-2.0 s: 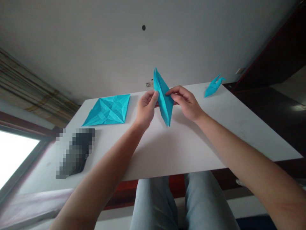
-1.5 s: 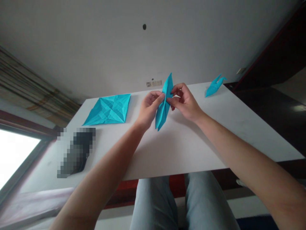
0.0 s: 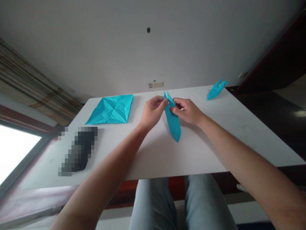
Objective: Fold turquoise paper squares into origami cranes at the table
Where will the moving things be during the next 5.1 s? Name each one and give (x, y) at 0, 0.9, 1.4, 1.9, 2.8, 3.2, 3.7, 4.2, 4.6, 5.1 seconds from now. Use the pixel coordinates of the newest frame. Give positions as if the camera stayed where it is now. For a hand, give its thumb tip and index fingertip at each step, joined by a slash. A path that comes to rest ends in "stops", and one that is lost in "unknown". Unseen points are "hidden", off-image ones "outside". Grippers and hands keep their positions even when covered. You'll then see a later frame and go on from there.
turquoise origami crane: (173, 118) (174, 108) (177, 108) (179, 106) (171, 104) (168, 106) (167, 103) (170, 101) (167, 102) (168, 95)
left hand: (171, 97)/(168, 103) (170, 96)/(161, 89) (172, 109)/(173, 104) (177, 112)/(176, 103) (171, 102)/(167, 100) (172, 102)/(163, 99) (166, 97)/(160, 92) (173, 103)/(169, 98) (167, 96)/(162, 100) (169, 99)/(159, 94)
right hand: (168, 110)/(176, 111) (171, 99)/(177, 100) (170, 96)/(176, 96) (175, 91)/(176, 95) (176, 107)/(171, 95) (169, 103)/(175, 100) (167, 105)/(170, 99) (168, 104)/(170, 98) (167, 103)/(171, 105) (172, 97)/(175, 98)

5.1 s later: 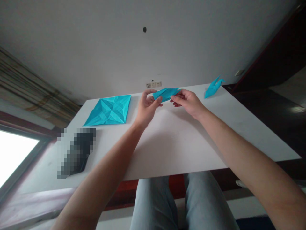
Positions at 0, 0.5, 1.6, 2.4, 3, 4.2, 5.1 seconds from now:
turquoise origami crane: (165, 95) (169, 95) (168, 94) (165, 98) (164, 97) (168, 95) (168, 100)
left hand: (166, 98)/(156, 94) (167, 101)/(159, 96) (167, 99)/(161, 96) (165, 97)/(159, 93) (166, 97)/(158, 89) (167, 100)/(160, 98) (167, 101)/(163, 99)
right hand: (169, 95)/(172, 97) (167, 98)/(171, 97) (168, 99)/(173, 97) (166, 103)/(169, 91) (165, 104)/(167, 100) (167, 102)/(169, 88) (165, 101)/(166, 100)

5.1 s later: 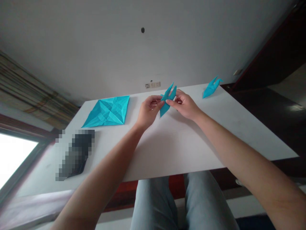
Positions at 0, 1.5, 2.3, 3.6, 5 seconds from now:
turquoise origami crane: (167, 101) (168, 109) (164, 107) (167, 106) (195, 93)
left hand: (165, 102)/(162, 99) (160, 99)/(154, 98) (158, 93)/(152, 94) (165, 113)/(161, 99) (121, 121)/(120, 116)
right hand: (163, 101)/(165, 100) (165, 108)/(166, 108) (161, 109)/(166, 108) (168, 99)/(173, 99) (213, 123)/(214, 122)

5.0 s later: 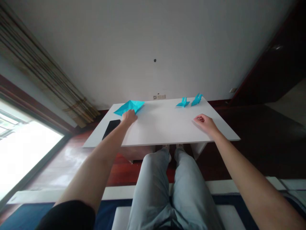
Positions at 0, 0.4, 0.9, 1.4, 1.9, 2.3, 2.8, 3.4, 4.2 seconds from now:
creased turquoise paper square: (130, 107) (147, 98) (156, 104) (155, 102) (154, 105) (153, 101) (153, 103) (156, 115) (154, 116)
left hand: (135, 117)/(135, 114) (135, 102)/(135, 101) (147, 106)/(141, 111) (146, 102)/(143, 106) (145, 102)/(143, 102) (143, 100)/(142, 99) (150, 104)/(150, 105) (152, 112)/(152, 107) (149, 112)/(146, 106)
right hand: (194, 120)/(195, 120) (193, 120)/(195, 120) (171, 107)/(171, 106) (163, 101)/(166, 100) (164, 102)/(167, 97) (165, 100)/(167, 100) (162, 99)/(162, 100) (166, 110)/(166, 109) (159, 118)/(167, 107)

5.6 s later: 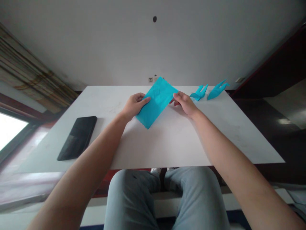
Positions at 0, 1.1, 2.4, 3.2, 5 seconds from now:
creased turquoise paper square: (156, 102) (160, 108) (159, 113) (159, 113) (162, 110)
left hand: (153, 98)/(147, 101) (155, 92)/(151, 100) (157, 116)/(153, 102) (158, 112)/(158, 105) (157, 116)/(159, 103)
right hand: (172, 93)/(173, 99) (161, 98)/(163, 100) (165, 114)/(163, 107) (164, 109)/(160, 104) (172, 92)/(171, 85)

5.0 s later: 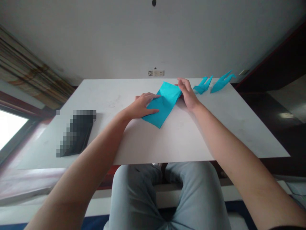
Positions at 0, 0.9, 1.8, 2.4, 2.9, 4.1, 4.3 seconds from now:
creased turquoise paper square: (163, 104) (156, 107) (151, 82) (160, 102) (157, 104) (168, 112) (168, 115)
left hand: (158, 111)/(160, 97) (152, 102)/(152, 96) (138, 86)/(143, 86) (159, 108)/(155, 109) (157, 109)/(153, 98) (158, 115)/(152, 97) (161, 118)/(153, 100)
right hand: (174, 85)/(173, 78) (168, 101)/(169, 92) (172, 90)/(170, 88) (167, 104)/(172, 105) (162, 108)/(161, 97) (164, 113)/(162, 97) (165, 106)/(167, 98)

